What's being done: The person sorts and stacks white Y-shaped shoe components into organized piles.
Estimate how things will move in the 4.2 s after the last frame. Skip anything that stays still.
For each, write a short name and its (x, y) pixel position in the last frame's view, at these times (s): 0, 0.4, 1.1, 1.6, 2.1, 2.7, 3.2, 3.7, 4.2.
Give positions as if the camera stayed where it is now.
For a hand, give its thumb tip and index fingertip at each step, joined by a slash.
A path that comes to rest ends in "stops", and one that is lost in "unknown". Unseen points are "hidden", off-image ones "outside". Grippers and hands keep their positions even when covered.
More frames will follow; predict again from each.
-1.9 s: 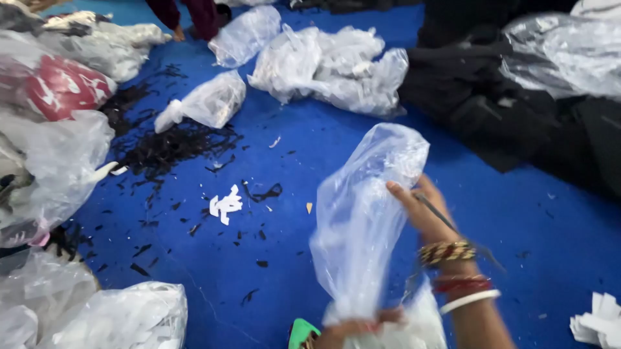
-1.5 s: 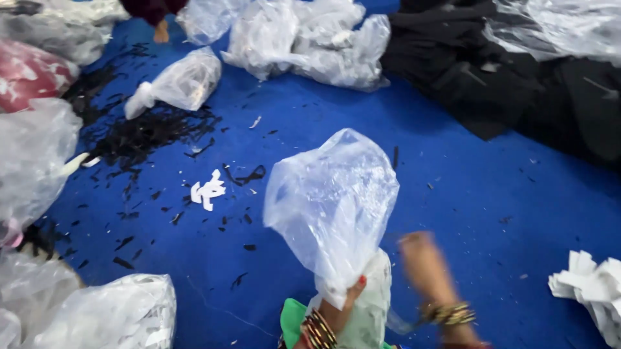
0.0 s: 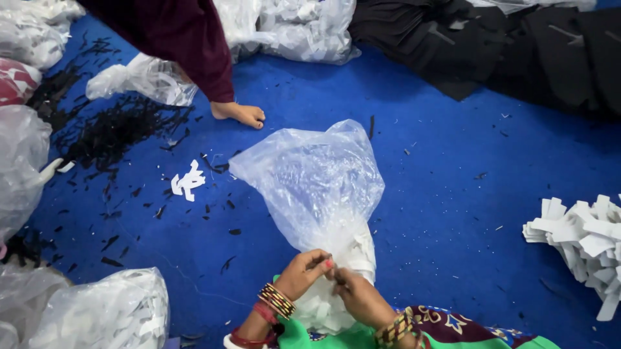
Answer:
clear plastic bag partly filled with white pieces: (325, 218) (331, 218) (331, 215) (332, 224) (331, 221) (333, 223) (337, 215) (333, 217) (338, 217)
black fabric tie strip: hidden (366, 256) (353, 264) (345, 270) (339, 267) (337, 277) (358, 252) (338, 270) (350, 269)
left hand: (331, 267)/(333, 271) (339, 283)/(341, 273) (336, 280)/(335, 279) (343, 273)/(334, 274) (329, 288)/(320, 288) (329, 294)/(324, 293) (353, 276)/(352, 266) (342, 272)/(341, 266) (340, 267)/(340, 265)
right hand: (342, 286)/(335, 278) (338, 280)/(333, 264) (344, 266)/(336, 259) (356, 253)/(354, 255) (378, 251)/(379, 232) (357, 253)/(360, 253) (356, 278)/(355, 270) (353, 275)/(351, 269) (357, 262)/(349, 256)

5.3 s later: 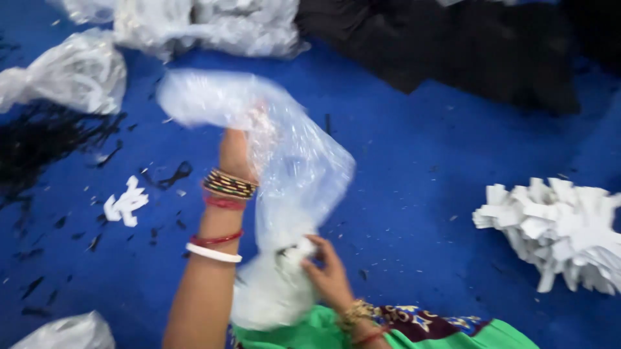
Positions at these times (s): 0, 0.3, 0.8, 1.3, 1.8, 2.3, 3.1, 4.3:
clear plastic bag partly filled with white pieces: (281, 199) (271, 140) (289, 202) (285, 193) (296, 181) (297, 199) (268, 182) (303, 197)
black fabric tie strip: (287, 250) (268, 219) (235, 168) (235, 168) (235, 168) hidden hidden hidden
large bunch of white Y-shaped pieces: (555, 231) (555, 231) (555, 231) (555, 231) (527, 219) (525, 241) hidden (325, 252)
small stack of white Y-shaped pieces: hidden hidden hidden hidden hidden hidden (459, 184) (499, 219)
left hand: (252, 127)/(264, 114) (313, 220)/(325, 190) (350, 276)/(327, 251) (311, 242)/(306, 209) (362, 211)/(369, 179) (345, 200)/(361, 168) (288, 212)/(301, 163) (289, 207)/(310, 157)
right hand: (303, 266)/(310, 241) (371, 221)/(359, 204) (348, 287)/(337, 266) (461, 241)/(526, 198) (522, 245)/(539, 199) (535, 234)/(540, 216) (279, 207)/(271, 204) (472, 249)/(516, 224)

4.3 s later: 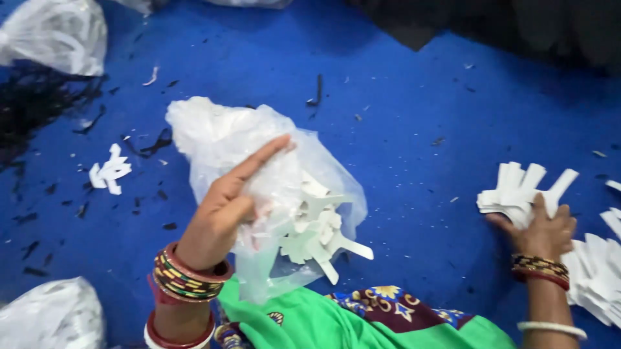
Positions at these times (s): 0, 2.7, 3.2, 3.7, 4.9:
clear plastic bag partly filled with white pieces: (267, 194) hidden hidden (296, 161) (278, 186)
large bunch of white Y-shaped pieces: (312, 223) (312, 223) (312, 223) (312, 223) (285, 199)
right hand: (484, 223)/(542, 198) (255, 222)/(265, 187) (611, 197)/outside outside/(598, 203) (367, 209)/(382, 200)

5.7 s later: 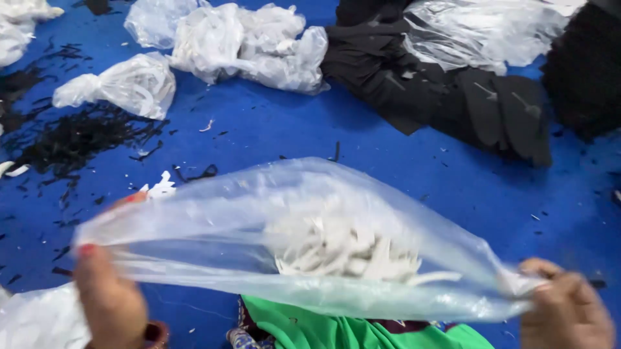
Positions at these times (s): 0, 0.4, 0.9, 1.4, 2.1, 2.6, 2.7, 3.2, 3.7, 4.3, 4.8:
clear plastic bag partly filled with white pieces: (325, 242) (353, 283) (369, 280) (365, 275) (355, 254) (350, 250) (348, 249) (350, 251) (354, 253) (355, 248) (351, 239)
left hand: (94, 240)/(131, 215) (216, 236)/(240, 257) (443, 265)/(453, 217) (353, 207)/(363, 215) (381, 184)/(372, 215) (353, 231)/(366, 228) (364, 224)/(369, 222) (361, 218)/(377, 215) (386, 215)/(389, 212) (393, 277)/(380, 279) (418, 252)/(409, 236)

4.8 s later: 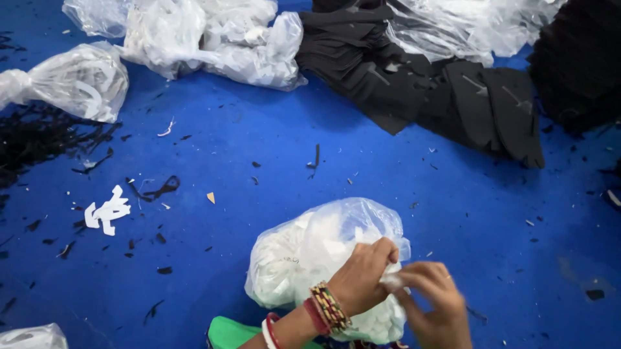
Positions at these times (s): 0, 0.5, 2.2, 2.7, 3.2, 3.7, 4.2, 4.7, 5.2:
clear plastic bag partly filled with white pieces: (325, 264) (313, 262) (61, 215) (21, 239) stops
large clear plastic bag full of white pieces: outside outside outside outside (311, 221) (362, 195) (378, 218) (376, 211) (365, 220)
left hand: (402, 279)/(391, 260) (375, 267)/(378, 268) (3, 272)/outside outside (327, 248)/(310, 215) (323, 225)/(303, 194) (363, 342)/(369, 335) (317, 243)/(319, 227) (322, 273)/(320, 264)
right hand: (407, 274)/(406, 265) (389, 281)/(386, 269) unknown

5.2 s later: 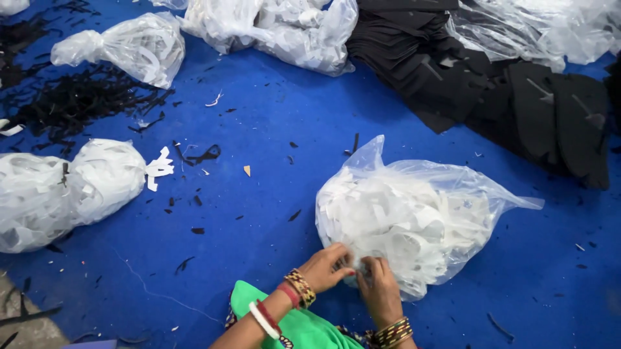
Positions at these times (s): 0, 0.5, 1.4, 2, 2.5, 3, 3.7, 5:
large clear plastic bag full of white pieces: (403, 221) (402, 221) (408, 226) (408, 227) (414, 214) (421, 156) (395, 173) (401, 164)
left hand: (351, 266)/(350, 257) (350, 240)/(347, 239) (267, 232)/(266, 229) (360, 173)/(337, 157) (326, 144)/(336, 144) (326, 72)/(328, 74) (349, 170)/(353, 158) (357, 243)/(361, 205)
right hand: (357, 272)/(363, 258) (372, 275)/(378, 270) (506, 278)/(511, 270) (492, 230)/(487, 236) (566, 214)/(555, 202) unknown

